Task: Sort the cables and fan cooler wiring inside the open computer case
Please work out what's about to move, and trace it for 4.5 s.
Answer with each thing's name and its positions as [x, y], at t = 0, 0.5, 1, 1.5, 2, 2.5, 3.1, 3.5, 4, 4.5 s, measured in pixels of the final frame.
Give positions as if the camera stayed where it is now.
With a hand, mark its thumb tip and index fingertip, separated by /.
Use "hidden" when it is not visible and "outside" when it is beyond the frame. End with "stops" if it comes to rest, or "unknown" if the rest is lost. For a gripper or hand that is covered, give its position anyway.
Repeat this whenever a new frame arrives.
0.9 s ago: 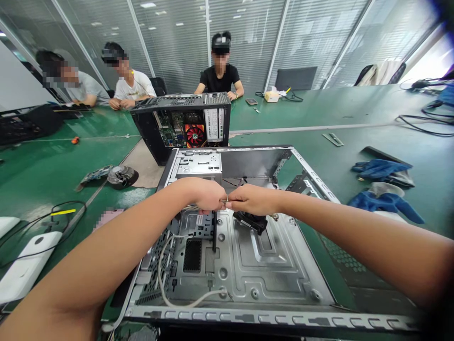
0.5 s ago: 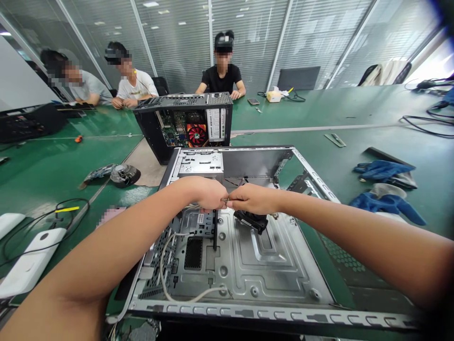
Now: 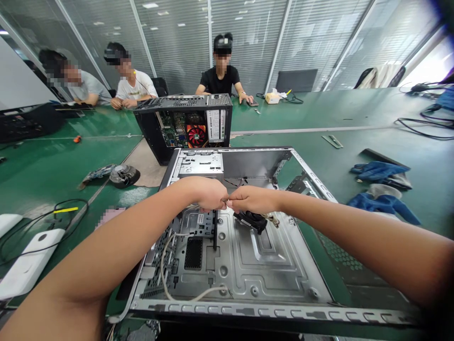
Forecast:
right hand: [228, 205]/[239, 213] [227, 205]/[238, 213] [230, 208]/[232, 207] [227, 206]/[236, 212] [227, 205]/[238, 214] stops

